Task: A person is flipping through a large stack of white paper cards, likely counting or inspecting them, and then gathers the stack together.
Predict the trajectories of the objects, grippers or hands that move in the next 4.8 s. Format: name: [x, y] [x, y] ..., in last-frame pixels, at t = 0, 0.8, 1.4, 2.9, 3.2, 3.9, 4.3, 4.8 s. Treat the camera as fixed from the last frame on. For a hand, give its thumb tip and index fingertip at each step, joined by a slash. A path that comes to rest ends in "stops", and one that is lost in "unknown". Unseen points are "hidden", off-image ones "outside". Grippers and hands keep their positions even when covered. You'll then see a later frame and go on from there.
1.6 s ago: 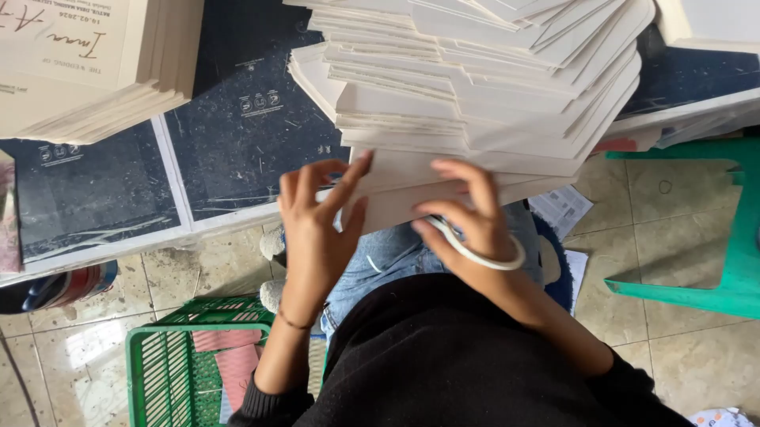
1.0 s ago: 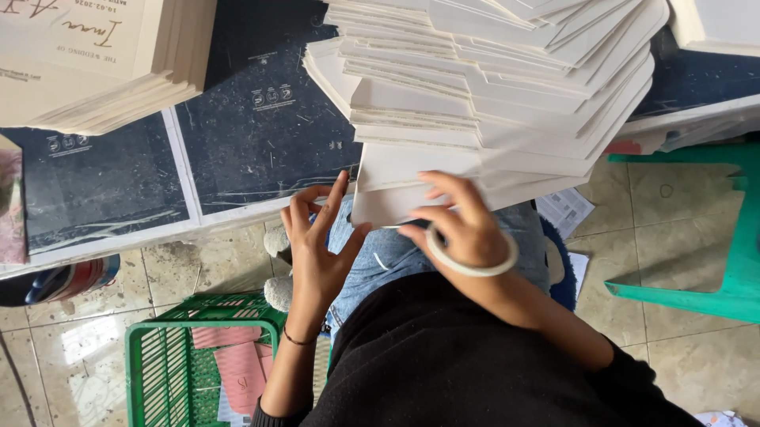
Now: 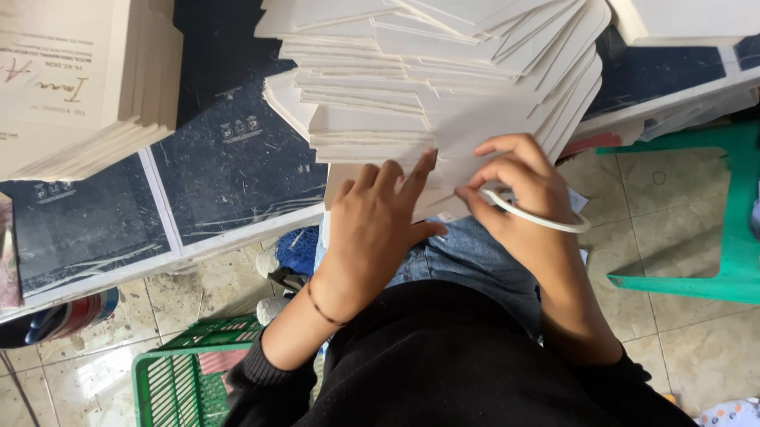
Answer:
white tape roll: [537, 211] [532, 217] [503, 210] [502, 229] [526, 226] [474, 260] [416, 272] [410, 281]
left hand: [437, 234]/[430, 153] [441, 218]/[450, 152] [384, 198]/[408, 166] [353, 247]/[321, 192] [372, 245]/[341, 186] [339, 239]/[326, 192] [331, 239]/[317, 191] [332, 237]/[313, 190]
right hand: [458, 191]/[472, 188] [460, 181]/[478, 185] [448, 170]/[449, 167] [437, 204]/[454, 206] [460, 200]/[474, 203] [400, 260]/[408, 257] [348, 276]/[354, 274] [350, 288]/[356, 288]

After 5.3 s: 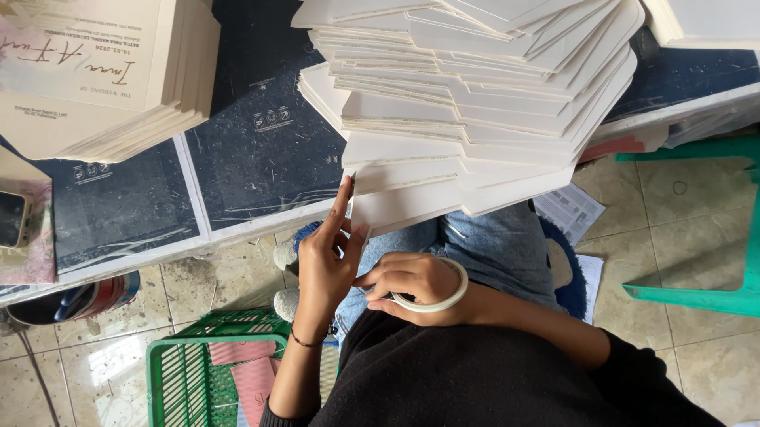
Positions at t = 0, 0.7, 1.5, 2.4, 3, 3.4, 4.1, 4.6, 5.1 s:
white tape roll: [429, 285] [525, 245] [526, 227] [532, 216] [508, 248] [421, 245] [521, 224] [543, 224] [533, 215]
left hand: [361, 228]/[345, 182] [357, 223]/[339, 178] [382, 218]/[372, 176] [411, 182]/[441, 152] [369, 192]/[404, 163] [343, 222]/[326, 176] [351, 225]/[326, 173] [457, 214]/[460, 149] [419, 167]/[453, 141]
right hand: [366, 303]/[371, 300] [457, 220]/[462, 216] [466, 197]/[478, 198] [476, 173]/[481, 169] [440, 207]/[442, 200] [360, 228]/[362, 226] [461, 197]/[473, 199] [471, 184]/[488, 188] [483, 170]/[481, 172]

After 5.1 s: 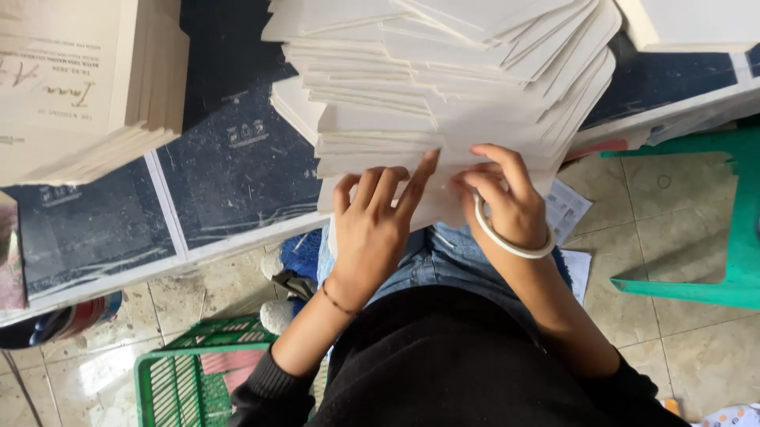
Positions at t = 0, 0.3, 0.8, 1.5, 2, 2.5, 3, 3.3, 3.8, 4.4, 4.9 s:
white tape roll: [514, 227] [508, 241] [432, 264] [500, 238] [528, 232] [516, 221] [510, 255] [428, 259] [439, 261] [522, 234] [509, 226]
bunch of white paper cards: [437, 184] [436, 196] [439, 202] [436, 196] [439, 192] [436, 188] [435, 191] [437, 199] [436, 199] [439, 192] [437, 191]
left hand: [397, 181]/[431, 155] [408, 214]/[428, 190] [332, 233]/[324, 190] [337, 243]/[304, 196] [427, 195]/[442, 156] [388, 188]/[421, 157] [400, 212]/[428, 190] [329, 232]/[312, 185] [338, 242]/[303, 194] [445, 233]/[449, 160] [391, 189]/[422, 162]
right hand: [464, 181]/[462, 184] [449, 199]/[455, 200] [371, 250]/[373, 246] [436, 214]/[452, 215] [458, 186]/[478, 194] [462, 180]/[461, 179] [446, 217]/[449, 213] [368, 243]/[369, 241] [377, 234]/[382, 225] [460, 194]/[472, 201] [456, 189]/[456, 188]

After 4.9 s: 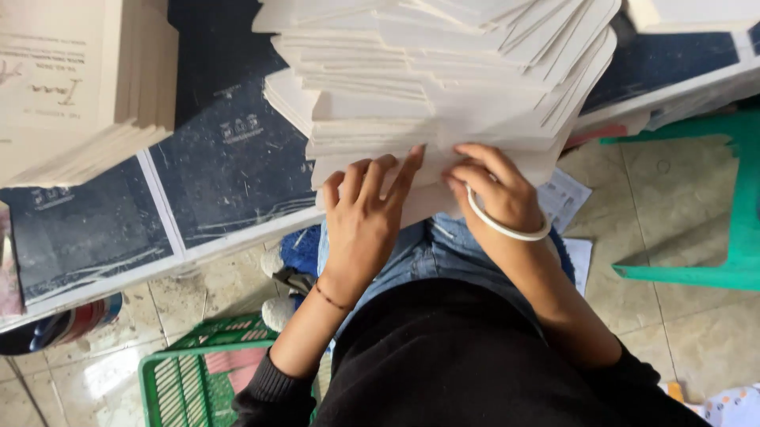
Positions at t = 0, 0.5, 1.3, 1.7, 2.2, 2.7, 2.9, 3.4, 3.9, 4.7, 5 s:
white tape roll: [508, 213] [503, 233] [503, 227] [493, 237] [421, 259] [521, 218] [516, 219] [526, 210] [506, 219] [409, 246] [473, 220]
bunch of white paper cards: [435, 180] [435, 182] [436, 182] [435, 186] [436, 191] [442, 186] [442, 184] [445, 154] [441, 184] stops
left hand: [388, 179]/[418, 150] [394, 203]/[424, 179] [398, 209]/[414, 188] [361, 203]/[382, 179] [345, 245]/[317, 200] [359, 241]/[342, 195] [419, 219]/[421, 173] [403, 130]/[460, 96] [410, 204]/[429, 177] [340, 226]/[316, 181] [340, 226]/[316, 181]
right hand: [454, 178]/[454, 176] [445, 190]/[447, 196] [455, 186]/[457, 188] [434, 210]/[438, 205] [358, 243]/[362, 242] [458, 198]/[474, 199] [456, 197]/[472, 197] [468, 163]/[476, 162] [450, 181]/[455, 184] [349, 227]/[351, 225] [413, 200]/[426, 199]

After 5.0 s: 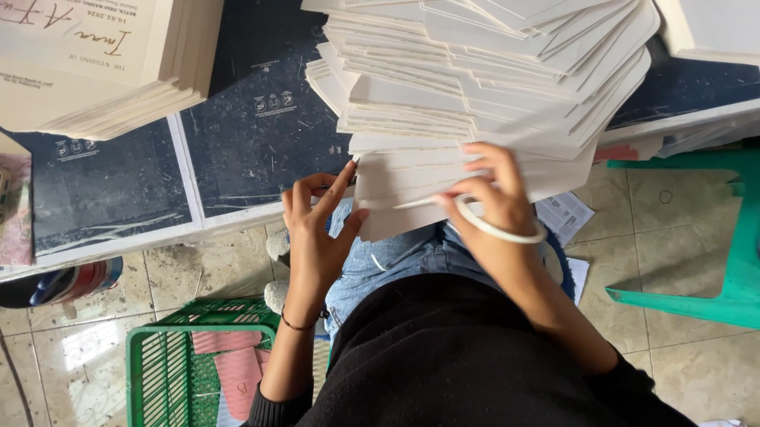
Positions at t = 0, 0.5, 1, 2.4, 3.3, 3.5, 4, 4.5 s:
white tape roll: [500, 218] [534, 217] [535, 269] [560, 232] [576, 184] [576, 194] [520, 215] [435, 231]
bunch of white paper cards: [473, 184] [472, 178] [472, 180] [479, 181] [480, 151] [489, 117] [469, 176] [468, 184]
left hand: [364, 212]/[347, 164] [438, 195]/[458, 168] [440, 208]/[462, 189] [448, 217]/[455, 178] [426, 115]/[458, 86] [440, 62]/[507, 30] [438, 176]/[457, 158] [350, 200]/[337, 149]
right hand: [441, 193]/[454, 193] [478, 184]/[499, 184] [476, 230]/[479, 227] [494, 191]/[508, 194] [507, 133]/[518, 144] [526, 122]/[531, 127] [466, 169]/[471, 172] [373, 216]/[372, 211]

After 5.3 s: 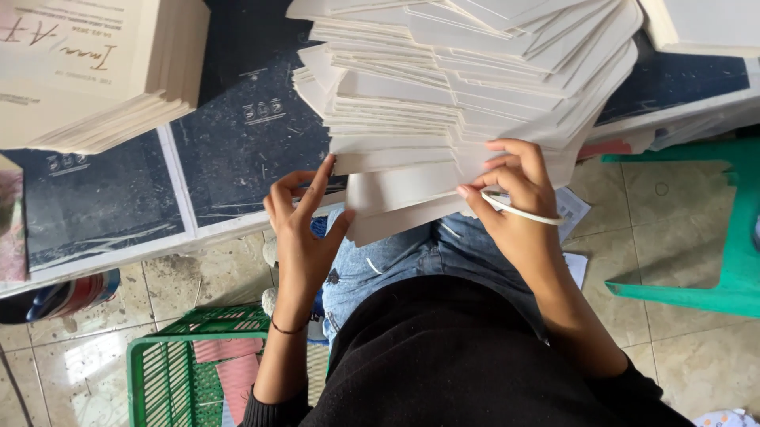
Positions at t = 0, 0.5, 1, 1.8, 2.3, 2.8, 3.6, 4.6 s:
white tape roll: [521, 209] [529, 213] [526, 199] [434, 257] [478, 242] [522, 229] [551, 197] [517, 222]
bunch of white paper cards: [458, 185] [461, 180] [460, 178] [459, 189] [458, 186] [461, 181] [464, 157] [460, 173]
left hand: [352, 214]/[328, 160] [426, 177]/[454, 135] [411, 192]/[441, 166] [351, 236]/[337, 186] [360, 240]/[329, 191] [438, 231]/[431, 174] [399, 119]/[461, 72] [415, 179]/[437, 158]
right hand: [462, 186]/[478, 188] [465, 177]/[484, 181] [469, 165]/[479, 159] [374, 247]/[376, 246] [418, 227]/[426, 217] [470, 200]/[483, 203] [492, 149]/[494, 154] [464, 178]/[467, 183]

